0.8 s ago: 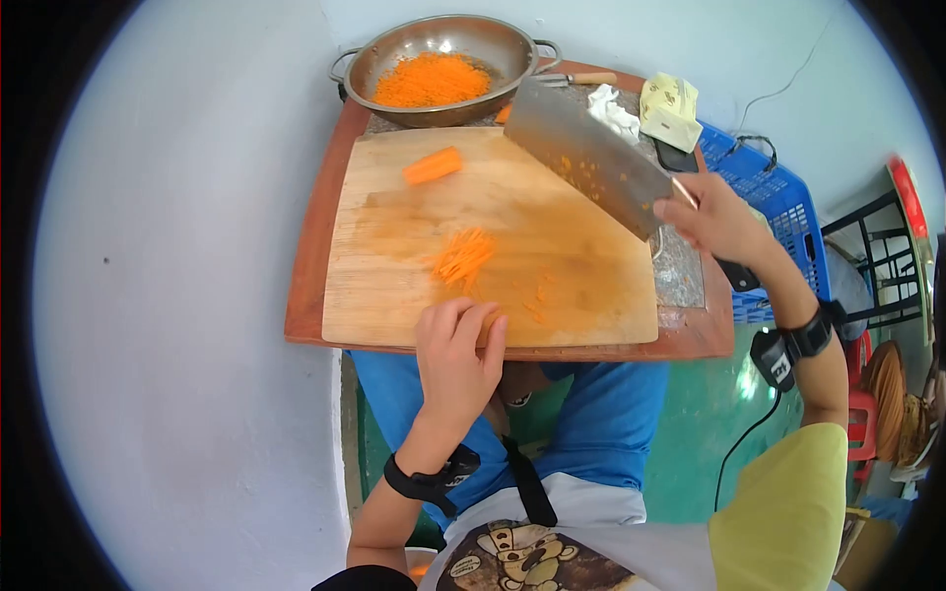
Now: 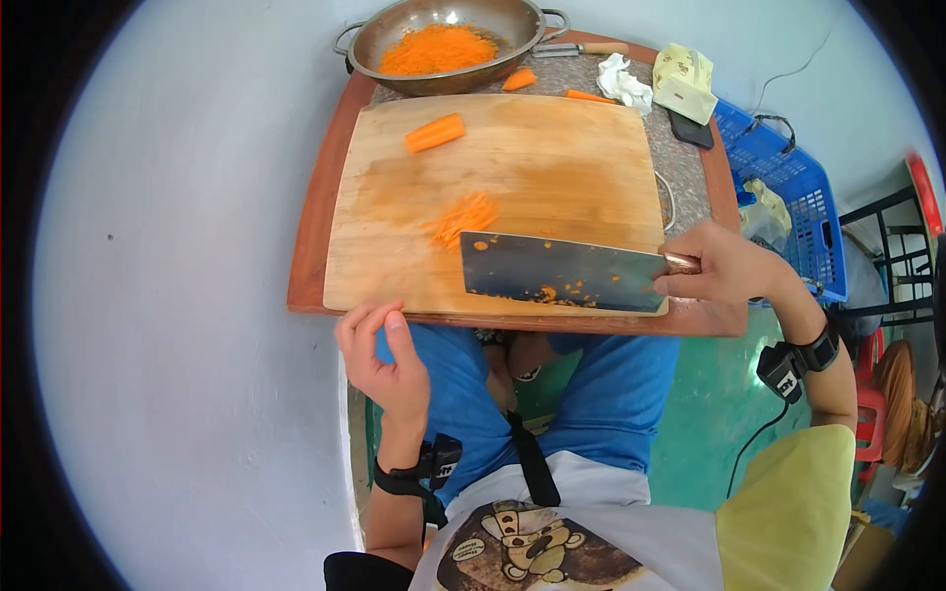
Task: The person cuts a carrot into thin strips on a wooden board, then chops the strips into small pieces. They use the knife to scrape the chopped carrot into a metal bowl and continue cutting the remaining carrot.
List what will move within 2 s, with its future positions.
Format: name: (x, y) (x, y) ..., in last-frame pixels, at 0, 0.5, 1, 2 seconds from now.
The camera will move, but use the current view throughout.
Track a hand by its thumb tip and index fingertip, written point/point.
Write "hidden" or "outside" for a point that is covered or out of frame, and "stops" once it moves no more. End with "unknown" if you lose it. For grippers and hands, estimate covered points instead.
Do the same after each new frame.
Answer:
steel cleaver with black handle: (579, 273) (622, 234) (659, 227) (603, 301)
small bunch of chopped carrot bits: (559, 294) (591, 250) (553, 243) (541, 242)
left hand: (392, 312)/(395, 303) (427, 305)/(427, 295) (553, 312)/(494, 254) unknown
right hand: (662, 288)/(702, 270) (690, 262)/(716, 260) (709, 282)/(718, 298) (624, 351)/(622, 362)

